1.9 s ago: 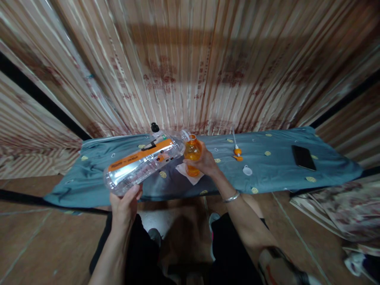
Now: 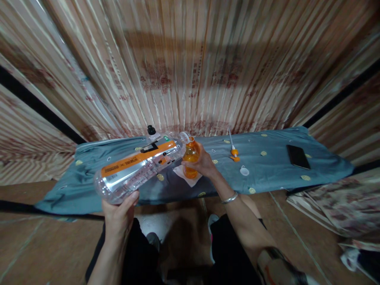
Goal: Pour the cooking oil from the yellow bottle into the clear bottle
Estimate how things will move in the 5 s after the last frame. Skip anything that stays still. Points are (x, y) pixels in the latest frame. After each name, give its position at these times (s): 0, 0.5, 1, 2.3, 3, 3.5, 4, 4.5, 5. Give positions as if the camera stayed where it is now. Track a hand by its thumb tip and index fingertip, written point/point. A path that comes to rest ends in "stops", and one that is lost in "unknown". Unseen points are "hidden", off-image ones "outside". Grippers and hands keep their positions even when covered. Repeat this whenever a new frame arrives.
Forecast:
left hand: (144, 187)/(128, 182) (144, 188)/(127, 176) (144, 187)/(127, 174) (146, 188)/(129, 180) (147, 186)/(130, 180) (147, 186)/(130, 182) (146, 186)/(131, 180) (146, 185)/(130, 175) (147, 186)/(131, 174)

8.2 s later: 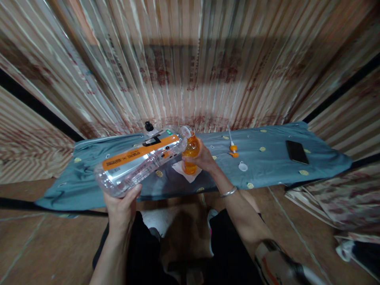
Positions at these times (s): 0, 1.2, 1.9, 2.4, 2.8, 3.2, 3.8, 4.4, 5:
large clear plastic bottle with orange label: (141, 162) (142, 161) (142, 161) (142, 161) (143, 161) (144, 162) (145, 162) (149, 161) (148, 160)

